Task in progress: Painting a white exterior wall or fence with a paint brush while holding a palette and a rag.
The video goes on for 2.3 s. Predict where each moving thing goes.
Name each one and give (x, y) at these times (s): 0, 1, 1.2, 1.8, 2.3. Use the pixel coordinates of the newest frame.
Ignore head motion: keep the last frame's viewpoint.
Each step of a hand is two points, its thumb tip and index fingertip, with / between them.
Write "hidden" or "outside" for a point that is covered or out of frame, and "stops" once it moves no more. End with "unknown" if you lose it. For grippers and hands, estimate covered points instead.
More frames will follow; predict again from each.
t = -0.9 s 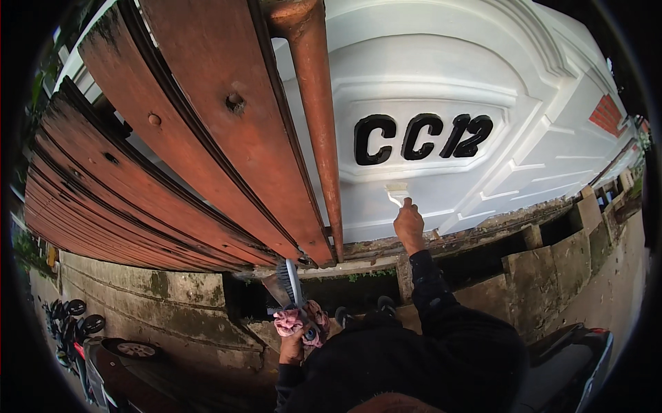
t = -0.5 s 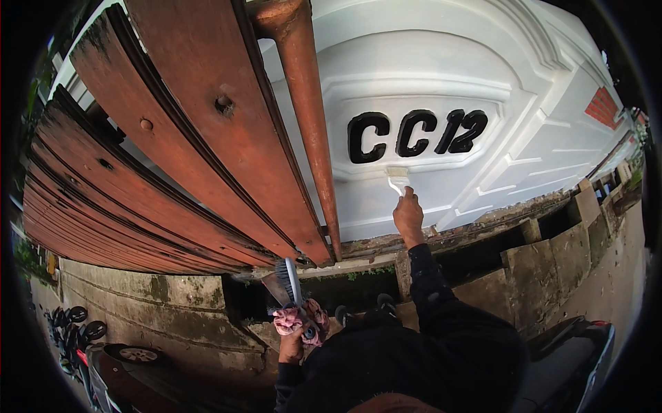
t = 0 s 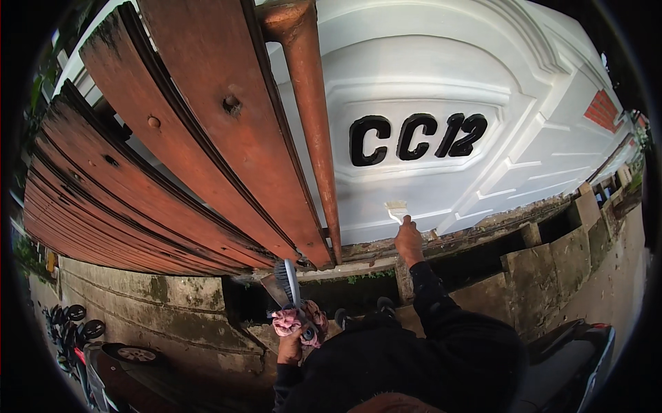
white paint brush: (397, 212) (397, 200) (399, 196) (382, 186) (378, 235)
right hand: (402, 229)/(406, 220) (403, 215)/(408, 206) (405, 213)/(410, 205) (387, 205)/(393, 194) (382, 251)/(387, 240)

